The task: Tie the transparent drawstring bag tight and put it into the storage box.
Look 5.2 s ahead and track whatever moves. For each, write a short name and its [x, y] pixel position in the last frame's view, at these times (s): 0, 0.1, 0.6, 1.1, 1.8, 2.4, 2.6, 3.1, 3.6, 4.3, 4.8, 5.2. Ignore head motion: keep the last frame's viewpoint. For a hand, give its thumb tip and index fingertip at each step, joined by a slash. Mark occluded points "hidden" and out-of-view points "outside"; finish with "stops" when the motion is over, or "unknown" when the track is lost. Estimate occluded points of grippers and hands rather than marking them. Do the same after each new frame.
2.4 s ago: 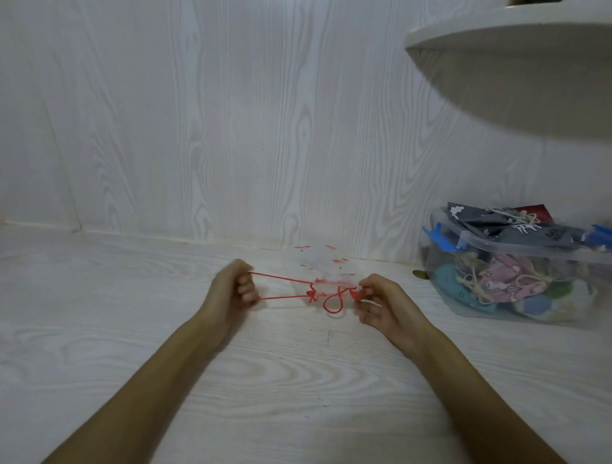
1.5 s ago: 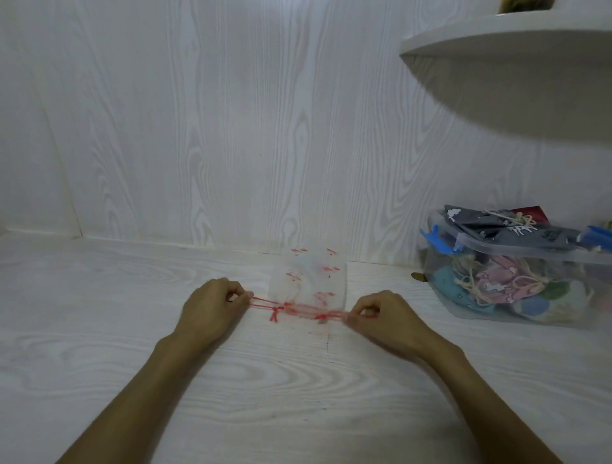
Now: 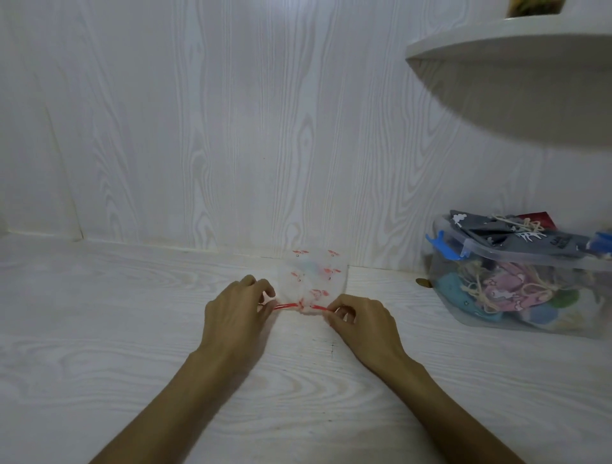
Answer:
transparent drawstring bag with red cord: [313, 278] [313, 277] [311, 283] [311, 286] [312, 286] [317, 266] [329, 266] [349, 282] [331, 264] [320, 263] [325, 266] [324, 271]
left hand: [276, 292]/[274, 292] [284, 305]/[288, 313] [275, 287]/[283, 292] [278, 290]/[270, 292] [269, 273]/[279, 278] [310, 224]/[315, 235] [329, 239]/[332, 248] [358, 272]/[358, 286] [323, 226]/[334, 245] [319, 238]/[325, 231] [322, 244]/[327, 227] [322, 232]/[320, 220]
right hand: [321, 311]/[324, 311] [322, 311]/[325, 311] [301, 323]/[303, 318] [301, 324]/[300, 318] [308, 325]/[311, 330] [324, 261]/[322, 268] [334, 245]/[345, 262] [328, 212]/[327, 236] [339, 253]/[337, 257] [342, 226]/[329, 236] [327, 239]/[324, 241] [324, 237]/[319, 245]

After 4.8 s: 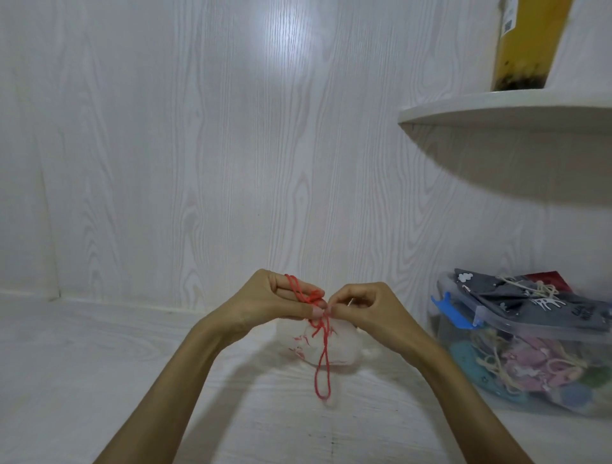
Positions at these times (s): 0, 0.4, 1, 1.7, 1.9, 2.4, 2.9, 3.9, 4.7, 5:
transparent drawstring bag with red cord: [322, 342] [321, 346] [328, 339] [322, 329] [321, 334] [323, 328] [328, 338] [320, 352] [318, 355] [322, 344]
left hand: [318, 316]/[324, 295] [318, 300]/[316, 285] [326, 294]/[326, 286] [283, 255]/[303, 261] [281, 263]/[287, 268] [281, 277]/[280, 274] [275, 265]/[291, 272] [276, 294]/[275, 307] [300, 290]/[301, 303] [290, 271]/[302, 274]
right hand: [324, 309]/[321, 311] [320, 305]/[315, 315] [345, 290]/[350, 292] [369, 267]/[368, 275] [339, 295]/[354, 330] [385, 259]/[401, 282] [377, 283]/[388, 307] [301, 312]/[313, 307] [301, 323]/[301, 341] [321, 307]/[305, 323]

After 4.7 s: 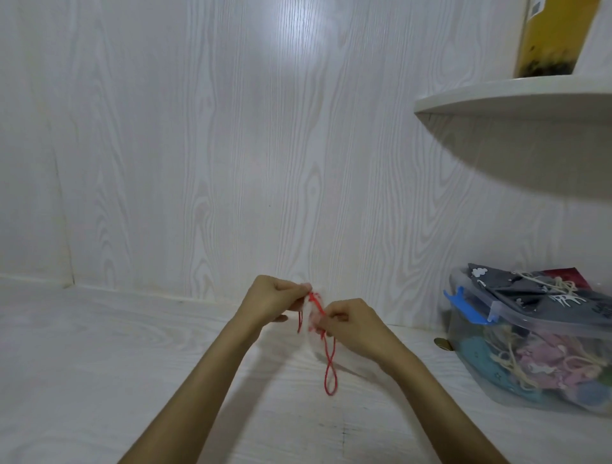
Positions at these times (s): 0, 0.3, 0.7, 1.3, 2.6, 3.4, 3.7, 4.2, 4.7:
transparent drawstring bag with red cord: [330, 346] [334, 336] [346, 361] [354, 361] [347, 350] [353, 347] [348, 347] [346, 348] [351, 347]
left hand: [312, 282]/[313, 295] [302, 262]/[314, 266] [354, 314]/[351, 338] [364, 307]/[359, 336] [352, 284]/[358, 303] [352, 299]/[356, 290] [350, 290]/[352, 280] [345, 291]/[343, 277] [340, 289]/[338, 282]
right hand: [313, 315]/[312, 333] [333, 299]/[317, 314] [350, 299]/[371, 340] [370, 349]/[337, 306] [388, 262]/[394, 285] [349, 291]/[339, 287] [347, 295]/[338, 290] [343, 291]/[341, 300] [337, 298]/[335, 299]

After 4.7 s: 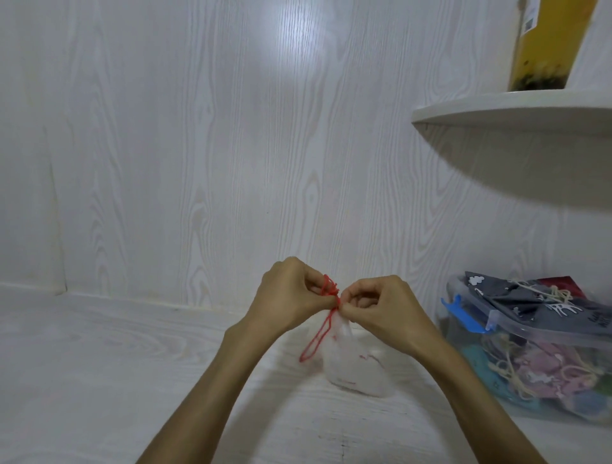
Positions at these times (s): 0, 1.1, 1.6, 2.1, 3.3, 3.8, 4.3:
transparent drawstring bag with red cord: [351, 357] [351, 364] [345, 370] [354, 361] outside outside [595, 292]
left hand: [339, 297]/[337, 290] [321, 277]/[322, 276] [319, 304]/[318, 315] [350, 301]/[349, 300] [573, 249]/[557, 251] [607, 275]/[572, 297] [609, 268]/[564, 281]
right hand: [336, 307]/[335, 308] [358, 282]/[354, 288] [349, 305]/[350, 308] [369, 288]/[360, 286] outside outside [593, 325]/[582, 324]

